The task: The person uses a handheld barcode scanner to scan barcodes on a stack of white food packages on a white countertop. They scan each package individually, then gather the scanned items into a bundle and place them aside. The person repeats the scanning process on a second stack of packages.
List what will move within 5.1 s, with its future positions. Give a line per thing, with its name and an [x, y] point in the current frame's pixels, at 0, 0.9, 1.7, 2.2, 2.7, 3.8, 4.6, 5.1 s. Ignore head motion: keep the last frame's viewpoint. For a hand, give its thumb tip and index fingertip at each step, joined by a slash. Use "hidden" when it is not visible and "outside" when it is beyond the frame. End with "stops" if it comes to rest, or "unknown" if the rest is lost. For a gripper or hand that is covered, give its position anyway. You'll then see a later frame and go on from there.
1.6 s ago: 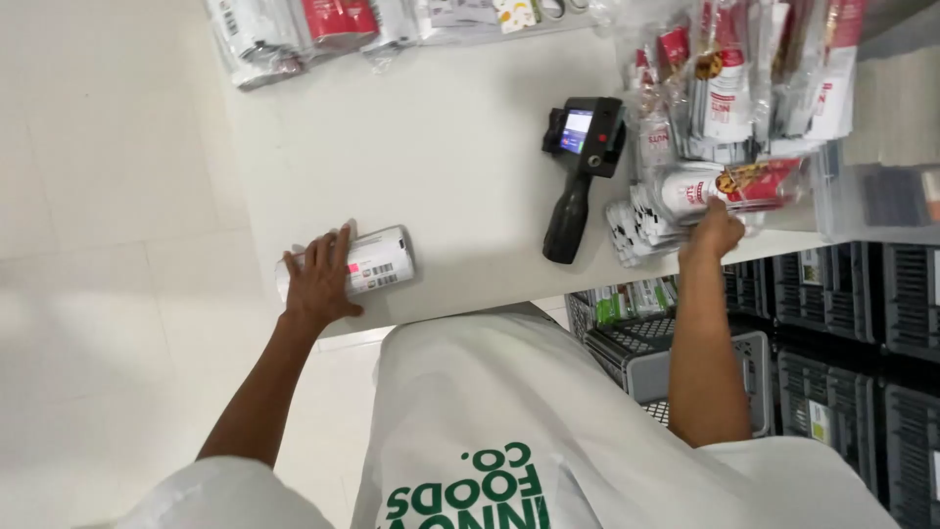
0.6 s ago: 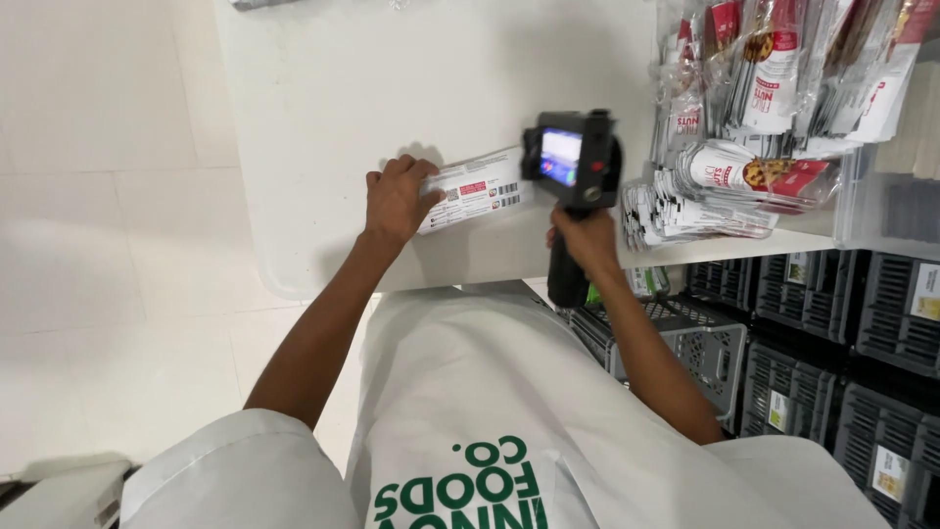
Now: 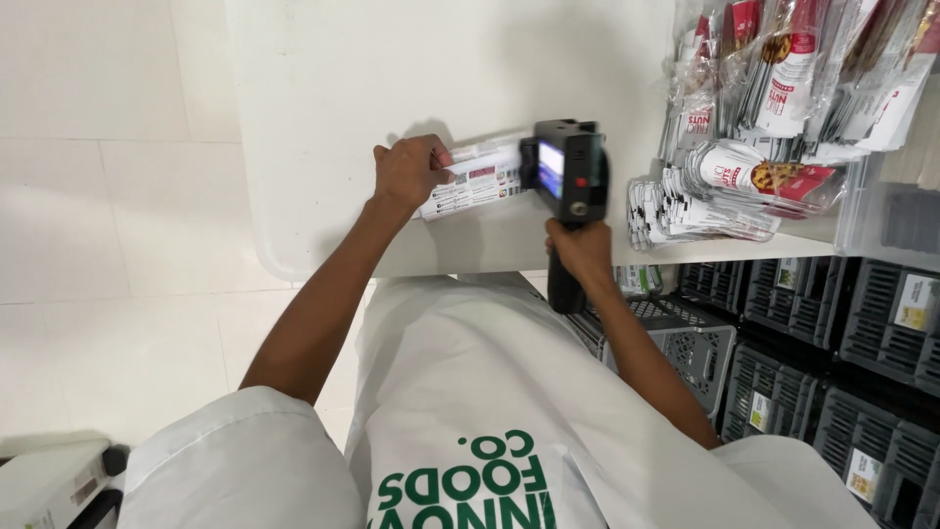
black handheld scanner: [570, 188] [538, 198] [597, 195] [520, 206] [551, 201] [589, 193] [583, 193] [581, 194]
white barcoded food packet: [473, 165] [399, 84] stops
white barcoded food packet: hidden [464, 186] [479, 162] [426, 118] hidden hidden hidden hidden
white barcoded food packet: hidden hidden hidden [460, 191] [434, 123] hidden hidden hidden
white barcoded food packet: hidden hidden hidden hidden hidden hidden [466, 131] [423, 129]
left hand: [447, 180]/[444, 169] [443, 178]/[436, 155] [444, 184]/[444, 173] [446, 185]/[440, 170] [408, 147]/[393, 109] [453, 198]/[449, 185] [421, 167]/[418, 154] [449, 194]/[448, 187]
right hand: [547, 225]/[548, 239] [521, 237]/[524, 254] [567, 227]/[565, 240] [512, 245]/[518, 261] [532, 239]/[536, 253] [556, 228]/[558, 243] stops

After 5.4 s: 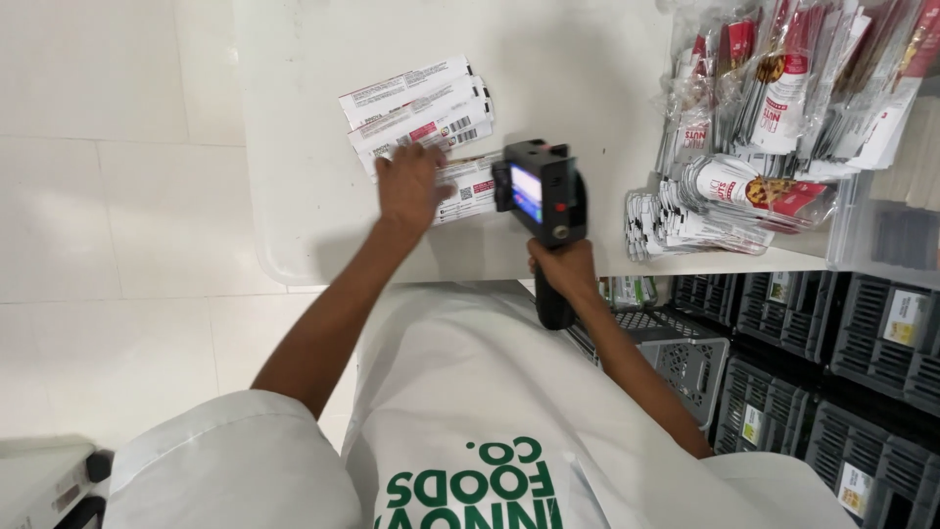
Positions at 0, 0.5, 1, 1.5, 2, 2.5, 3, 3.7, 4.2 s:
black handheld scanner: [543, 207] [590, 198] [573, 202] [526, 211] [540, 207] [581, 203] [569, 197] [560, 203] [523, 204]
white barcoded food packet: [467, 194] [475, 146] [421, 109] hidden hidden hidden hidden hidden hidden
white barcoded food packet: hidden hidden hidden hidden [467, 193] [468, 138] [442, 124] [442, 124] hidden
left hand: [445, 193]/[437, 170] [437, 180]/[433, 167] [448, 197]/[447, 187] [446, 198]/[442, 188] [446, 190]/[439, 167] [422, 171]/[422, 157] [450, 194]/[448, 188] [447, 193]/[445, 187] [449, 193]/[446, 178]
right hand: [526, 245]/[530, 256] [564, 232]/[563, 247] [550, 237]/[550, 251] [512, 245]/[519, 259] [523, 245]/[528, 256] [552, 236]/[552, 249] [543, 234]/[543, 246] [539, 240]/[540, 256] [511, 242]/[517, 254]

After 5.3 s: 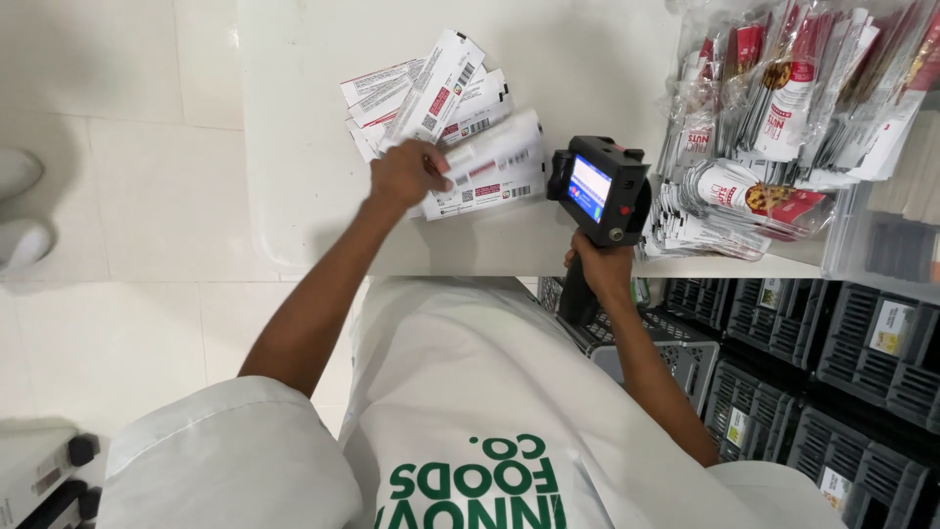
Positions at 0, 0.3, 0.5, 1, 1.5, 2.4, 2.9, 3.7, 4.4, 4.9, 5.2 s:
black handheld scanner: [601, 203] [534, 210] [544, 207] [527, 212] [572, 208] [539, 207] [526, 208] [580, 201] [586, 202] [585, 201] [528, 208]
white barcoded food packet: [485, 153] [442, 124] [442, 124] hidden hidden hidden hidden hidden hidden hidden hidden
white barcoded food packet: hidden hidden hidden [467, 189] [455, 133] hidden hidden hidden hidden hidden hidden
white barcoded food packet: hidden hidden hidden hidden hidden hidden hidden hidden [474, 147] [434, 131] hidden
white barcoded food packet: hidden hidden hidden hidden hidden hidden hidden hidden hidden [485, 166] [429, 120]
left hand: [445, 185]/[444, 174] [452, 185]/[444, 161] [444, 189]/[446, 180] [446, 197]/[445, 179] [416, 163]/[416, 137] [448, 193]/[448, 179] [445, 194]/[445, 176] [448, 198]/[448, 188] [430, 164]/[430, 150] [451, 194]/[448, 178] [448, 194]/[446, 175]
right hand: [571, 237]/[570, 247] [520, 248]/[524, 259] [527, 242]/[532, 253] [515, 248]/[521, 264] [541, 243]/[549, 246] [521, 243]/[525, 253] [516, 244]/[519, 256] [550, 235]/[556, 246] [557, 234]/[557, 247] [553, 238]/[555, 249] [515, 246]/[521, 256]

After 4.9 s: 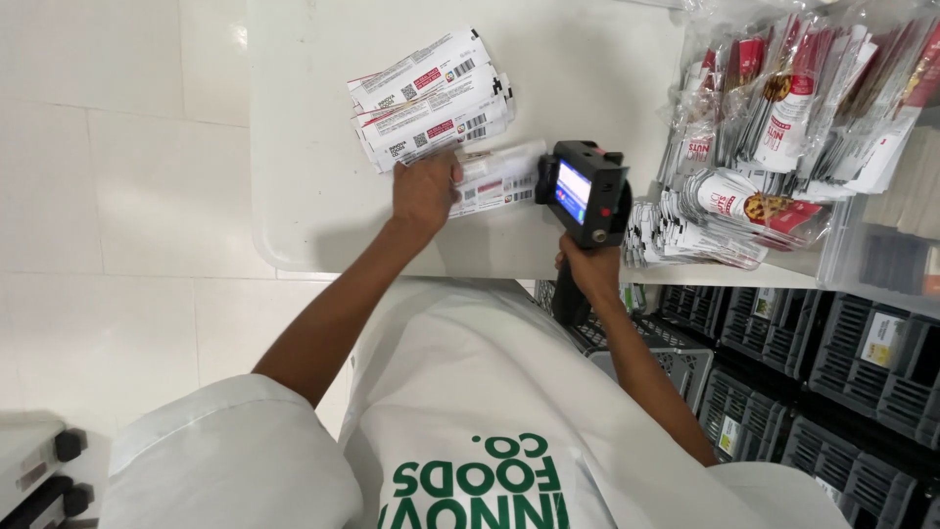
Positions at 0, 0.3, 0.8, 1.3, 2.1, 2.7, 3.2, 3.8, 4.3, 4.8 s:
black handheld scanner: [586, 206] [530, 212] [603, 206] [599, 207] [568, 196] [565, 201] [529, 209] [589, 205] [549, 205] [526, 206]
white barcoded food packet: [488, 169] [434, 121] [434, 121] [434, 121] hidden hidden hidden hidden hidden hidden
white barcoded food packet: hidden hidden hidden hidden hidden hidden [469, 189] [477, 160] [431, 140] hidden
left hand: [453, 196]/[451, 180] [451, 196]/[449, 177] [448, 191]/[452, 183] [453, 195]/[456, 173] [452, 187]/[452, 182] [450, 186]/[452, 172] [453, 193]/[456, 175] [436, 166]/[440, 170] [448, 187]/[451, 177] [451, 186]/[455, 174]
right hand: [554, 242]/[555, 253] [516, 249]/[521, 259] [574, 240]/[571, 249] [571, 239]/[569, 246] [545, 232]/[549, 245] [544, 238]/[548, 247] [516, 244]/[522, 256] [561, 236]/[559, 249] [531, 240]/[536, 253] [512, 243]/[519, 254]

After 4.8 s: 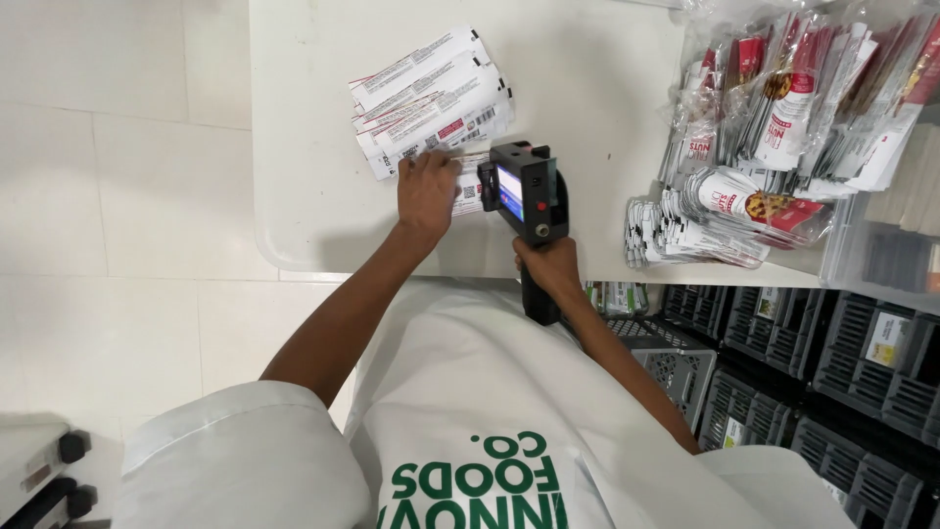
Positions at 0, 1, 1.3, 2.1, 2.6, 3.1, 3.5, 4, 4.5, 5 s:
black handheld scanner: [526, 206] [586, 200] [605, 202] [566, 198] [537, 206] [533, 205] [588, 200] [590, 205] [533, 205] [579, 197]
white barcoded food packet: hidden [479, 185] [483, 173] [444, 122] hidden hidden hidden hidden hidden hidden
white barcoded food packet: hidden hidden hidden hidden hidden hidden [482, 185] [485, 170] [444, 132] hidden
white barcoded food packet: hidden hidden hidden hidden hidden hidden hidden hidden [471, 188] [472, 135]
left hand: [452, 187]/[455, 174] [450, 183]/[452, 160] [454, 182]/[457, 178] [453, 187]/[454, 181] [450, 190]/[454, 172] [454, 187]/[455, 168] [451, 189]/[459, 171] [453, 189]/[456, 172] [459, 183]/[460, 158] [434, 146]/[437, 146]
right hand: [513, 243]/[519, 254] [556, 232]/[560, 239] [572, 233]/[572, 243] [548, 234]/[550, 246] [523, 241]/[529, 256] [519, 241]/[524, 254] [559, 233]/[563, 244] [565, 238]/[565, 243] [520, 243]/[526, 254] [554, 231]/[556, 244]

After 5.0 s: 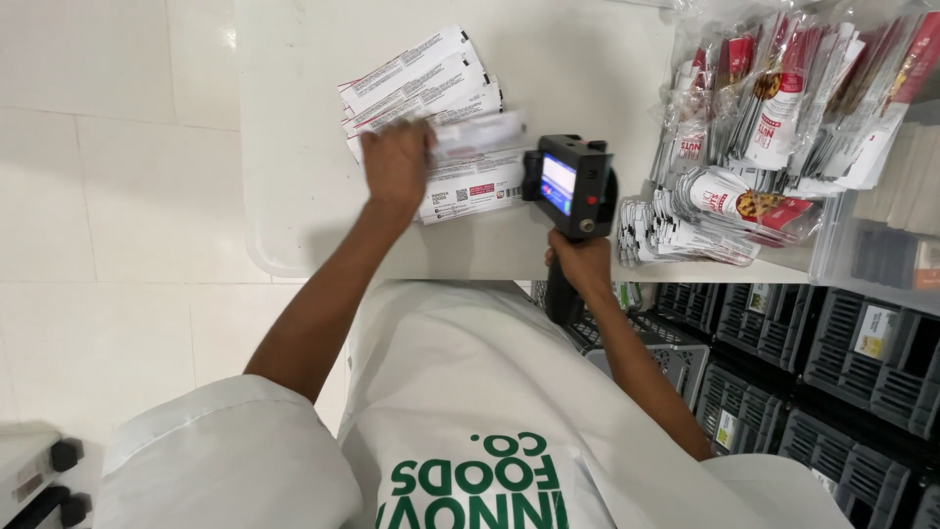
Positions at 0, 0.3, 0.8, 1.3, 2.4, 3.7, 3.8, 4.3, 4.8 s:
black handheld scanner: [571, 200] [525, 206] [534, 206] [594, 203] [525, 208] [565, 207] [549, 209] [566, 202] [528, 208]
fanned bundle of white food packets: [420, 97] [420, 97] [420, 97] [420, 97] [420, 97] [417, 71] stops
white barcoded food packet: [463, 138] [437, 135] hidden hidden hidden hidden hidden hidden hidden
white barcoded food packet: hidden hidden [464, 191] [483, 174] hidden hidden hidden hidden hidden
white barcoded food packet: hidden hidden hidden hidden hidden [470, 192] [470, 192] [470, 187] [414, 121]
left hand: [425, 149]/[427, 149] [444, 193]/[444, 175] [447, 183]/[444, 157] [452, 192]/[451, 180] [441, 188]/[445, 175] [391, 113]/[406, 96] [386, 95]/[405, 76] [448, 200]/[448, 182] [444, 195]/[447, 181]
right hand: [546, 234]/[548, 247] [513, 243]/[519, 253] [519, 242]/[525, 254] [566, 238]/[565, 246] [515, 244]/[522, 256] [547, 246]/[544, 251] [535, 250]/[535, 255] [543, 238]/[545, 250] [515, 242]/[524, 255]

